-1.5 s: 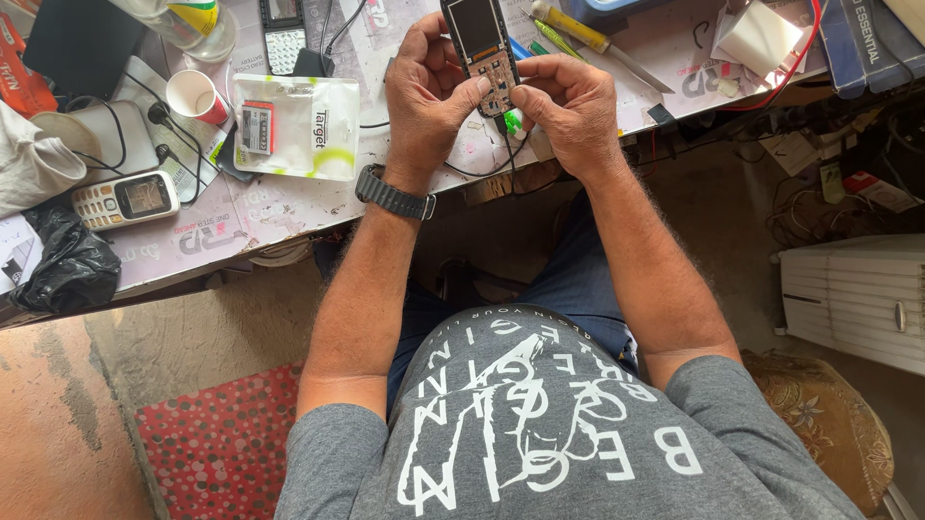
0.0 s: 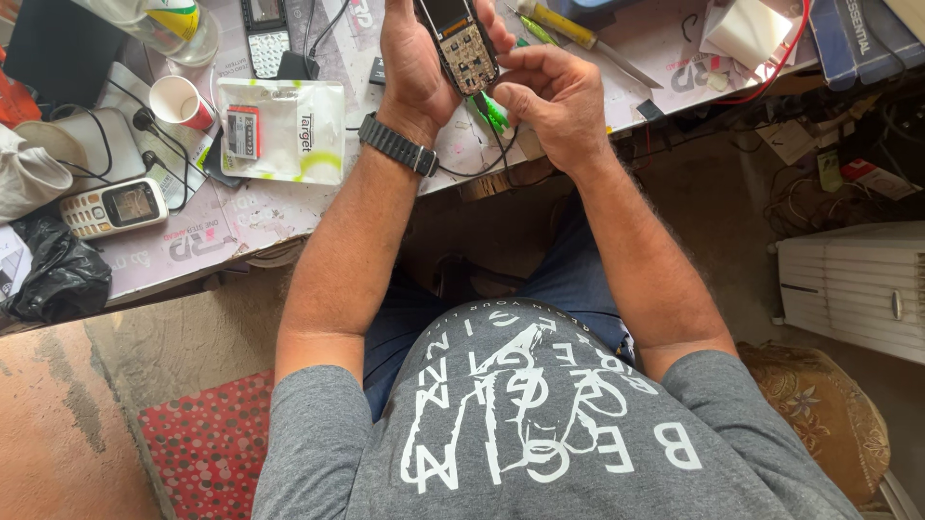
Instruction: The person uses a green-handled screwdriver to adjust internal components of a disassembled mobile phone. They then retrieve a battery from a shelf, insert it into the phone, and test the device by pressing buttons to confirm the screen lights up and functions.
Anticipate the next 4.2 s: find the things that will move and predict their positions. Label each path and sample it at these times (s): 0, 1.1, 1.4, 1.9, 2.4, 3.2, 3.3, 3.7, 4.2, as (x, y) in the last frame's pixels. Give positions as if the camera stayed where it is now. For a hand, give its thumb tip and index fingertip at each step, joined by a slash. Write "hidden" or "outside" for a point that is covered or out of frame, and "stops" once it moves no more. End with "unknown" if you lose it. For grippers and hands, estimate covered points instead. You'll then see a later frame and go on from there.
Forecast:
black phone with exposed keypad board: (458, 32) (448, 57) (452, 58) (455, 62) (460, 56) (461, 70) (460, 70) (460, 74) (465, 78)
black charging cable: (496, 162) (487, 203) (488, 207) (492, 207) (492, 207) (497, 212) stops
left hand: outside/(475, 6) (353, 16)/(454, 24) (353, 17)/(453, 25) (365, 19)/(458, 36) (370, 9)/(466, 22) (379, 19)/(464, 44) (379, 22)/(463, 42) (382, 28)/(463, 40) (386, 29)/(467, 56)
right hand: (498, 88)/(500, 59) (479, 118)/(493, 108) (487, 120)/(499, 111) (487, 125)/(502, 117) (498, 124)/(512, 122) (500, 131)/(512, 136) (500, 132)/(512, 137) (501, 135)/(513, 139) (511, 138)/(518, 141)

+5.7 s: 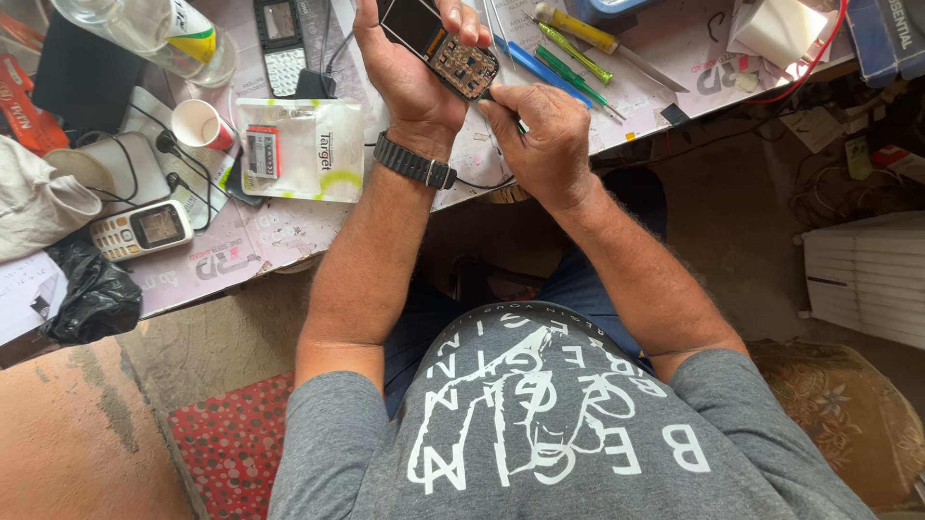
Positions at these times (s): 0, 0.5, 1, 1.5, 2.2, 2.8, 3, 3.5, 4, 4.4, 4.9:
black phone with exposed keypad board: (439, 40) (435, 44) (435, 43) (441, 33) (452, 27) (468, 35) (469, 35) (479, 42) (484, 46) (489, 48) (493, 48)
black charging cable: (493, 186) (487, 187) (484, 185) (488, 178) (494, 173) (506, 168) (509, 169) (512, 173) (517, 176) stops
left hand: outside/(437, 21) outside/(442, 21) outside/(440, 19) outside/(448, 6) outside outside outside/(491, 19) outside/(510, 13) outside outside outside
right hand: (478, 103)/(494, 96) (475, 115)/(497, 94) (476, 114)/(490, 97) (483, 105)/(494, 92) (481, 95)/(510, 69) (508, 63)/(500, 56) (509, 62)/(502, 57) (512, 69)/(512, 60) (518, 73)/(510, 62) (518, 69)/(521, 58) (521, 72)/(518, 63)

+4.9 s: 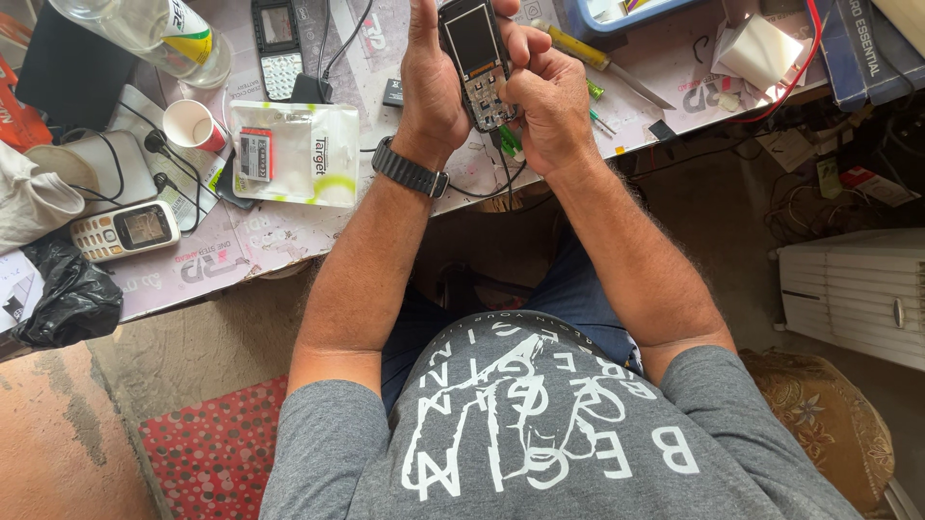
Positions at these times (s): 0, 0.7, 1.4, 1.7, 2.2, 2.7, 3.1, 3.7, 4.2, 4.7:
black phone with exposed keypad board: (480, 62) (483, 59) (484, 52) (483, 48) (478, 59) (478, 58) (480, 57) (490, 61) (492, 62) (490, 44)
black charging cable: (504, 188) (505, 187) (509, 180) (510, 178) (512, 181) (512, 180) (516, 179) (523, 179) stops
left hand: (413, 2)/(508, 15) (412, 2)/(510, 13) outside/(512, 5) outside/(511, 0) outside/(499, 15) outside/(498, 18) outside/(498, 25) (421, 4)/(505, 32) (427, 3)/(507, 28) outside
right hand: (507, 87)/(503, 78) (508, 84)/(508, 70) (510, 80)/(512, 64) (512, 80)/(505, 67) (540, 113)/(549, 110) (547, 114)/(551, 116) (553, 109)/(556, 114) (554, 109)/(559, 112) (557, 109)/(561, 114) (559, 102)/(562, 104)

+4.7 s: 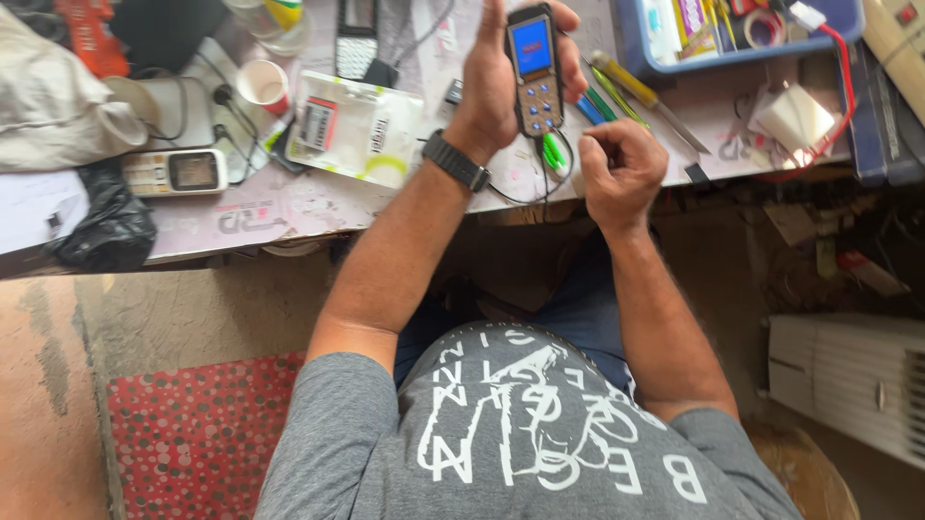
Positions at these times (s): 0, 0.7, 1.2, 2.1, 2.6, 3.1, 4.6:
black phone with exposed keypad board: (535, 69) (537, 71) (546, 88) (543, 95) (544, 97) (544, 98) (552, 102)
left hand: outside/(568, 25) outside/(573, 27) (497, 18)/(589, 49) (501, 29)/(588, 55) (501, 27)/(589, 56) (496, 24)/(587, 57) (503, 28)/(600, 62)
right hand: (588, 136)/(591, 139) (587, 134)/(589, 137) (585, 145)/(590, 150) stops

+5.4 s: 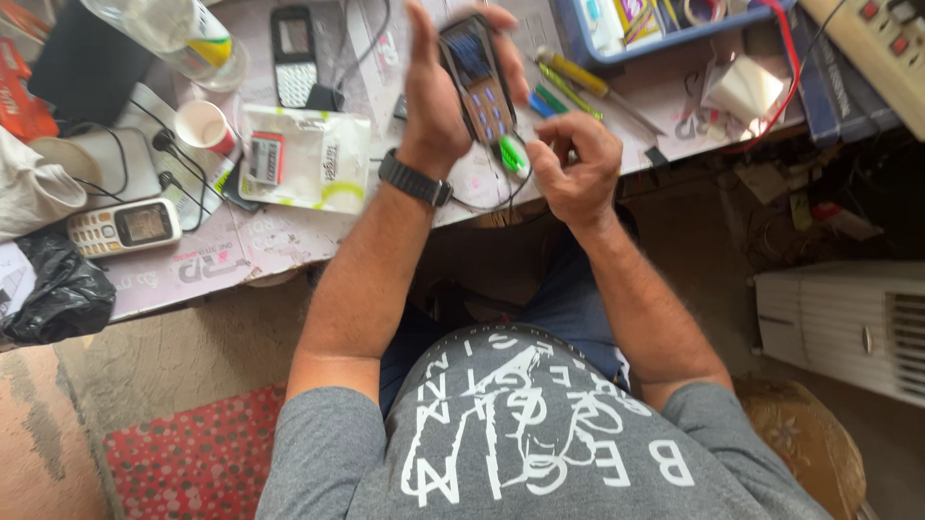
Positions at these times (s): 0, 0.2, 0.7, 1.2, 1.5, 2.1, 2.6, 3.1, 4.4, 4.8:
black phone with exposed keypad board: (478, 79) (459, 75) (463, 75) (463, 67) (462, 69) (464, 85) (466, 85) (471, 77) (458, 81) (459, 84)
black charging cable: (504, 202) (496, 210) (487, 212) (488, 210) (489, 212) (489, 216) (489, 216) (491, 215) (497, 213) (499, 215)
left hand: (406, 15)/(503, 33) (376, 16)/(461, 42) (383, 21)/(474, 29) (387, 17)/(474, 12) (383, 15)/(471, 13) (390, 29)/(470, 59) (393, 32)/(472, 61) (395, 19)/(479, 25) (382, 27)/(460, 56) (385, 33)/(459, 59)
right hand: (530, 140)/(538, 131) (492, 156)/(513, 133) (491, 141)/(506, 135) (493, 135)/(506, 127) (492, 134)/(504, 132) (491, 140)/(504, 144) (496, 143)/(509, 148) (506, 141)/(515, 147) (499, 143)/(500, 150) (498, 142)/(499, 152)

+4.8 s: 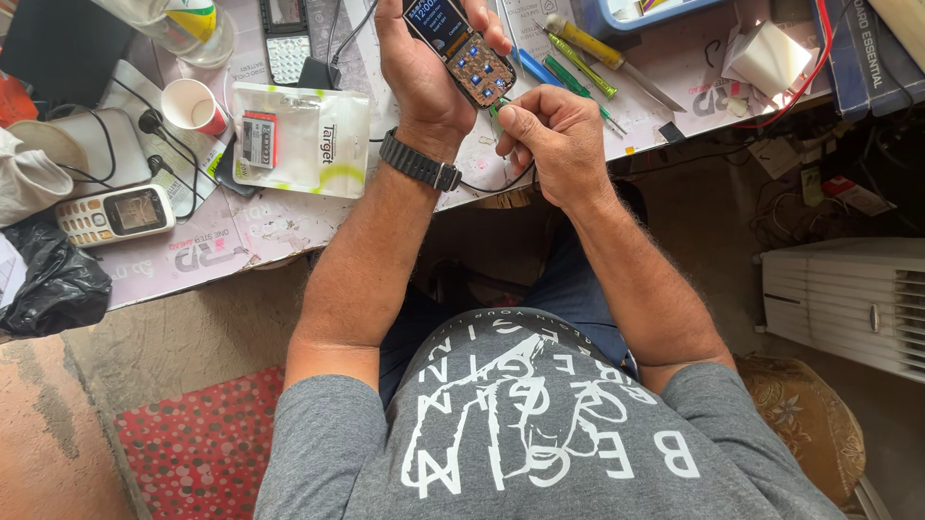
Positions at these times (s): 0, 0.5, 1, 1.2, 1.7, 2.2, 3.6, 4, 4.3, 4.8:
black phone with exposed keypad board: (461, 46) (465, 47) (461, 34) (458, 32) (458, 30) (466, 32) (467, 27) stops
black charging cable: (504, 189) (504, 188) (503, 181) (502, 180) (499, 178) (501, 175) stops
left hand: outside/(462, 18) outside/(464, 19) outside outside outside outside outside outside stops
right hand: (503, 111)/(504, 121) (502, 110)/(506, 120) (498, 106)/(488, 93) (498, 104)/(489, 91) (499, 108)/(487, 89) (513, 98)/(503, 75) (510, 105)/(505, 59) (516, 102)/(512, 57) stops

